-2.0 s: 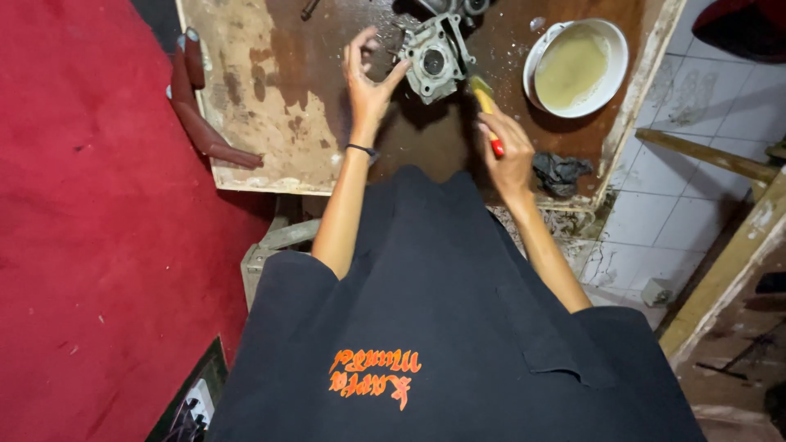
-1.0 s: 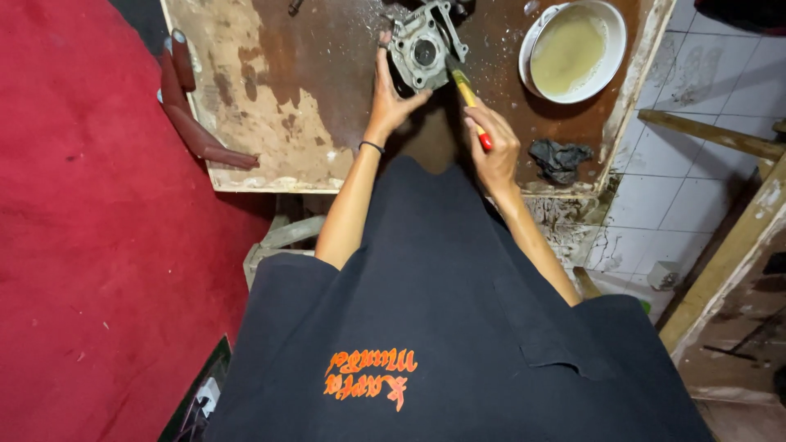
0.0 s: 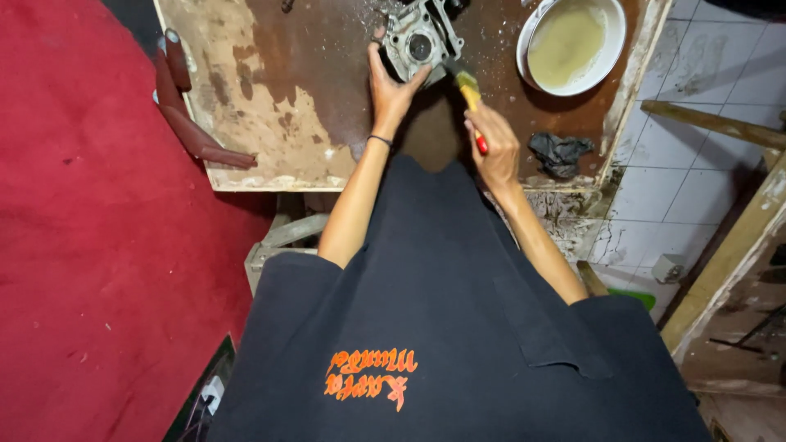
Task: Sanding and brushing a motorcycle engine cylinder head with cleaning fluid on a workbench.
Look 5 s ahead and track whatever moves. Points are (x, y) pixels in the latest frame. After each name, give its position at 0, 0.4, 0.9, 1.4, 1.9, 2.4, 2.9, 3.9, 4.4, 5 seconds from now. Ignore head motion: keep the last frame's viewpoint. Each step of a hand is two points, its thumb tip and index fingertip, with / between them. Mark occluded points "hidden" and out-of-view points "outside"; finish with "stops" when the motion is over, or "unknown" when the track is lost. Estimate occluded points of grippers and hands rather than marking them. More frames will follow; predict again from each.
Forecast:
yellow paintbrush with red tip: (472, 101) (463, 107) (472, 96) (467, 84) (479, 74) (482, 60) (470, 53) (589, 41) (574, 51) (602, 38)
left hand: (429, 67)/(381, 29) (428, 35)/(384, 0) (404, 27)/outside (399, 25)/(404, 0) (393, 28)/(397, 4) stops
right hand: (466, 126)/(462, 115) (460, 134)/(457, 122) (494, 94)/(485, 91) (493, 91)/(483, 85) (509, 75)/(498, 69) (507, 67)/(496, 62) (499, 61)/(485, 56) (615, 41)/(601, 35) (603, 50)/(587, 51) (630, 39)/(614, 39)

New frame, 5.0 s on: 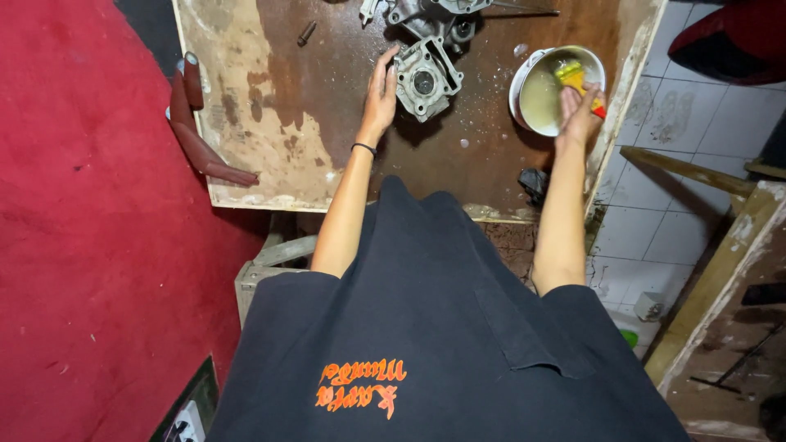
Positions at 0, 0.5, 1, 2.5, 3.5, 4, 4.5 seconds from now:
yellow paintbrush with red tip: (576, 83) (563, 102) (436, 84) (462, 90) (461, 63) (485, 78) (476, 83)
right hand: (600, 85)/(586, 85) (588, 109)/(572, 110) (464, 78)/(450, 82) (486, 91)/(474, 95) (477, 67)/(468, 69) (506, 74)/(497, 77) (498, 79)/(488, 81)

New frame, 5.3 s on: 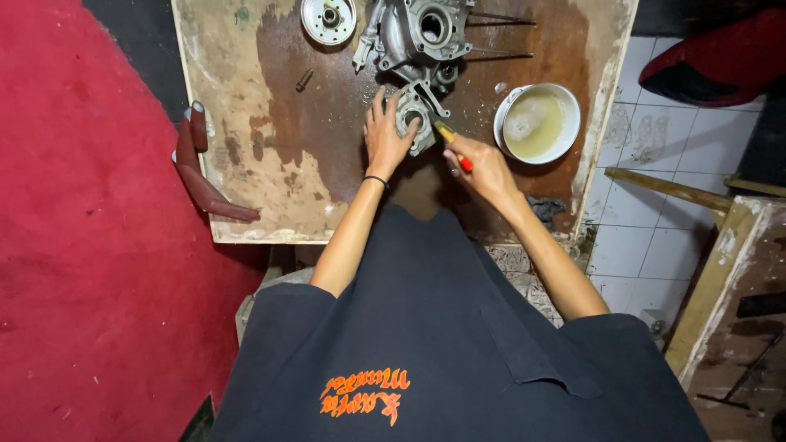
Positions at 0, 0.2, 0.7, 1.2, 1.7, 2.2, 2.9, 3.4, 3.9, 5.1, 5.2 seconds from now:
silver metal cylinder head: (415, 118) (414, 119) (416, 122) (412, 121) (411, 126) (412, 122) (419, 134) stops
yellow paintbrush with red tip: (448, 136) (434, 103) (449, 139) (438, 129) (444, 108) (446, 115) (457, 115) (440, 115) (450, 119) (447, 138) (451, 130)
left hand: (417, 122)/(398, 91) (414, 121)/(399, 93) (412, 122)/(400, 96) (410, 123)/(399, 97) (408, 124)/(398, 98) (409, 121)/(399, 96) (416, 135)/(415, 107) (415, 134)/(414, 105) (417, 135)/(415, 107) (415, 134)/(385, 110) (414, 135)/(385, 111)
right hand: (449, 155)/(446, 146) (431, 118)/(434, 111) (446, 148)/(449, 142) (432, 141)/(434, 135) (454, 107)/(449, 110) (451, 113)/(451, 112) (461, 112)/(457, 115) (439, 113)/(439, 113) (448, 119)/(449, 121) (441, 135)/(444, 136) (444, 128)/(447, 130)

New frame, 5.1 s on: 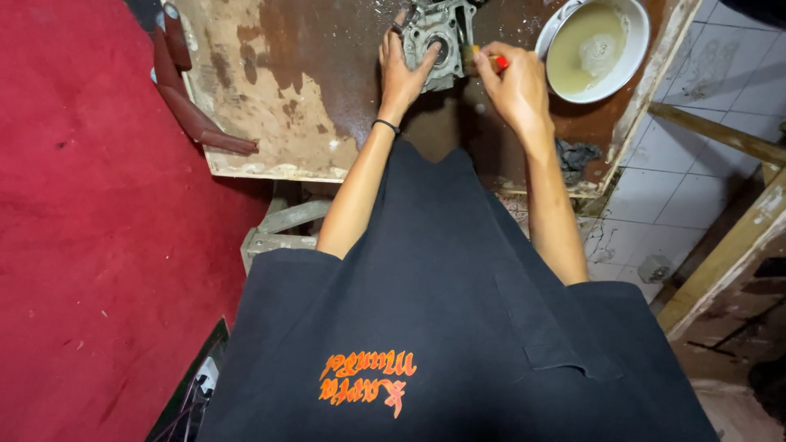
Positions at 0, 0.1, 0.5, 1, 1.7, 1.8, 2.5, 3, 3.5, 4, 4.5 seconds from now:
silver metal cylinder head: (438, 47) (437, 48) (435, 48) (438, 47) (441, 47) (437, 47) (437, 44) (431, 50) (429, 59) (410, 46) (404, 49)
yellow paintbrush with red tip: (481, 56) (487, 46) (479, 39) (478, 43) (499, 39) (483, 40) (472, 67) (470, 83) (481, 73) (468, 75) (475, 71)
left hand: (438, 47)/(402, 12) (437, 48)/(402, 13) (434, 50)/(400, 14) (425, 71)/(395, 23) (426, 71)/(400, 19) (427, 69)/(397, 18) (441, 67)/(390, 25) (435, 76)/(399, 14) (425, 76)/(389, 16) (383, 45)/(365, 24) (408, 43)/(371, 4)
right hand: (474, 52)/(478, 53) (479, 42)/(482, 45) (480, 37)/(479, 36) (485, 46)/(477, 44) (492, 58)/(485, 55) (484, 54)/(478, 48) (471, 79)/(468, 72) (469, 95)/(469, 90) (474, 92)/(473, 89) (464, 94)/(462, 85) (485, 73)/(474, 75)

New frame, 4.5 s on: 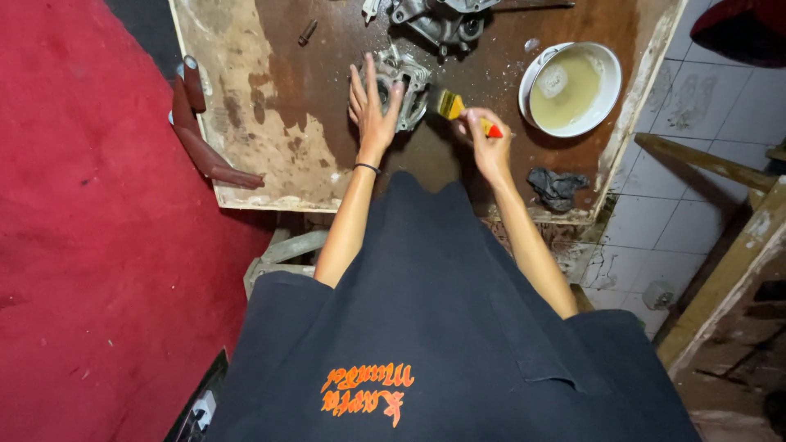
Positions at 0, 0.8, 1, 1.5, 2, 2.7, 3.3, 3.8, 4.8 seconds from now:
yellow paintbrush with red tip: (462, 112) (448, 113) (443, 127) (449, 127) (456, 114) (461, 108) (421, 149) (442, 152) (455, 110)
left hand: (401, 88)/(368, 56) (422, 106)/(373, 53) (427, 101)/(371, 43) (427, 102)/(378, 49) (429, 104)/(373, 55) (420, 105)/(365, 51) (381, 81)/(376, 71) (406, 134)/(375, 54) (416, 128)/(403, 55)
right hand: (471, 114)/(461, 115) (467, 115)/(454, 114) (459, 125)/(450, 124) (461, 123)/(451, 126) (470, 112)/(460, 113) (472, 110)/(463, 111) (425, 163)/(422, 155) (441, 166)/(440, 155) (476, 110)/(468, 109)

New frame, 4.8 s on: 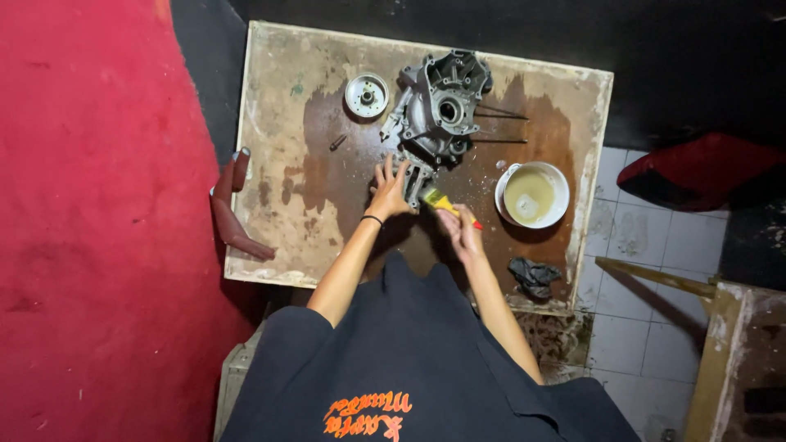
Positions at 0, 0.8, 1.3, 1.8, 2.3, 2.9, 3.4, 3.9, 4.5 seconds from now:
silver metal cylinder head: (405, 180) (412, 183) (408, 182) (422, 179) (428, 188) stops
yellow paintbrush with red tip: (447, 205) (446, 210) (449, 217) (465, 203) (463, 208) (436, 199) (423, 213) (460, 202) (472, 191)
left hand: (416, 216)/(410, 161) (425, 215)/(407, 161) (429, 188)/(395, 149) (430, 183)/(397, 162) (431, 189)/(403, 167) (426, 186)/(399, 165) (408, 167)/(398, 160) (410, 170)/(402, 162) (419, 175)/(410, 162)
right hand: (464, 205)/(458, 205) (460, 208)/(454, 209) (461, 216)/(453, 216) (474, 204)/(466, 205) (457, 210)/(452, 208) (437, 202)/(440, 197) (422, 218)/(424, 213) (458, 206)/(456, 205) (493, 193)/(483, 195)

